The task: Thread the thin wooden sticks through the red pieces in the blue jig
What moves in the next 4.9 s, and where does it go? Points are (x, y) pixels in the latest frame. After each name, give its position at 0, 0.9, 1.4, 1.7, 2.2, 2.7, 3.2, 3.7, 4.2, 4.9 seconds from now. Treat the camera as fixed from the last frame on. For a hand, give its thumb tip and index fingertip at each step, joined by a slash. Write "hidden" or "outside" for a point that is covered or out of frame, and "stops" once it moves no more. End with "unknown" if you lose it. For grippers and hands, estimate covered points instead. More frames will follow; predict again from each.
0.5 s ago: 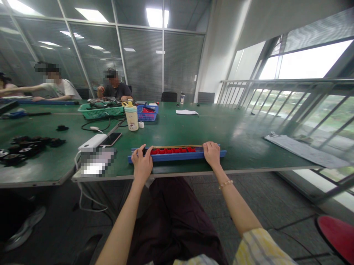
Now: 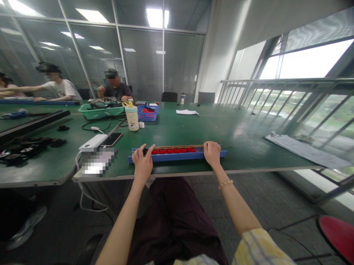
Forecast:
thin wooden stick: hidden hidden hidden (180, 145) (183, 140) (181, 138) (178, 141) (177, 143) stops

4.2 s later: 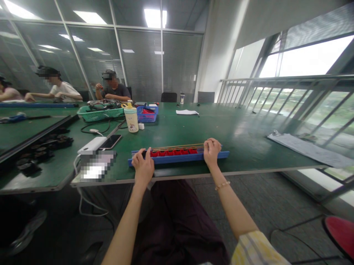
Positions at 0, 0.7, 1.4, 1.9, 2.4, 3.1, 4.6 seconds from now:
right hand: (206, 144)/(204, 144) (211, 143)/(209, 142) (214, 144)/(212, 144) (215, 144)/(214, 143) (214, 144)/(212, 144) (214, 144)/(211, 144) (218, 146)/(217, 142)

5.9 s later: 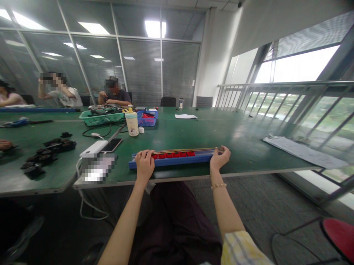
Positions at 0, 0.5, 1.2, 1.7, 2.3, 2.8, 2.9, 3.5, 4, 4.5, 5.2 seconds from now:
thin wooden stick: (187, 149) (187, 148) (193, 142) (189, 139) (187, 143) (183, 145) stops
right hand: (218, 149)/(222, 146) (216, 148)/(219, 146) (216, 147)/(218, 147) (216, 145)/(217, 144) (213, 138)/(214, 137) (204, 144)/(205, 145) (204, 145)/(205, 145) (205, 146)/(202, 147) (205, 146)/(202, 147) (206, 146)/(203, 146) (209, 148)/(203, 149)

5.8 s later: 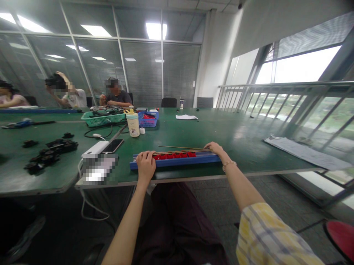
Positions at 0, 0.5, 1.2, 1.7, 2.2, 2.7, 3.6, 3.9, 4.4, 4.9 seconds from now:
thin wooden stick: (179, 151) (179, 151) (180, 152) (182, 153) (181, 153) (182, 152) (183, 152) (184, 152) (185, 152) (190, 151)
right hand: (211, 149)/(204, 149) (212, 148)/(207, 148) (216, 147)/(211, 148) (222, 150)/(217, 148) (213, 149)/(211, 152) (214, 150)/(212, 150) (215, 150)/(212, 149) (216, 150)/(213, 149) (219, 150)/(216, 149) (222, 147)/(218, 147)

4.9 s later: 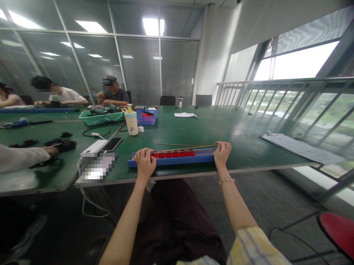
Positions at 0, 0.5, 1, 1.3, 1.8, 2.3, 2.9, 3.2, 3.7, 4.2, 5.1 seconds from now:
thin wooden stick: (188, 148) (194, 148) (198, 140) (195, 141) (191, 145) (188, 145) (184, 144) stops
right hand: (220, 144)/(216, 144) (227, 145)/(223, 146) (232, 147)/(227, 147) (226, 145)/(223, 146) (218, 144)/(215, 145) (215, 143)/(213, 144) (205, 145)/(204, 144) (205, 145)/(203, 147) (209, 146)/(202, 147) (209, 148)/(204, 149) (220, 144)/(215, 143)

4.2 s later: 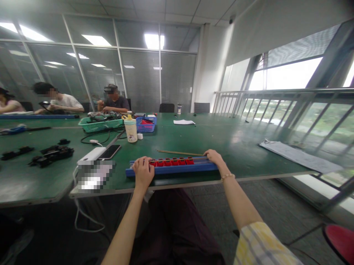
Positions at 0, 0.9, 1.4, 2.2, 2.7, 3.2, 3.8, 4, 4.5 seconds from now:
thin wooden stick: (176, 158) (176, 158) (177, 159) (178, 159) (180, 159) (181, 159) (188, 159) (190, 158) (192, 154)
right hand: (208, 156)/(203, 157) (219, 152)/(214, 151) (215, 154)/(211, 152) (208, 154)/(209, 160) (211, 153)/(212, 160) (211, 153)/(212, 159) (221, 153)/(219, 156) (224, 154)/(221, 156) (227, 155)/(223, 157)

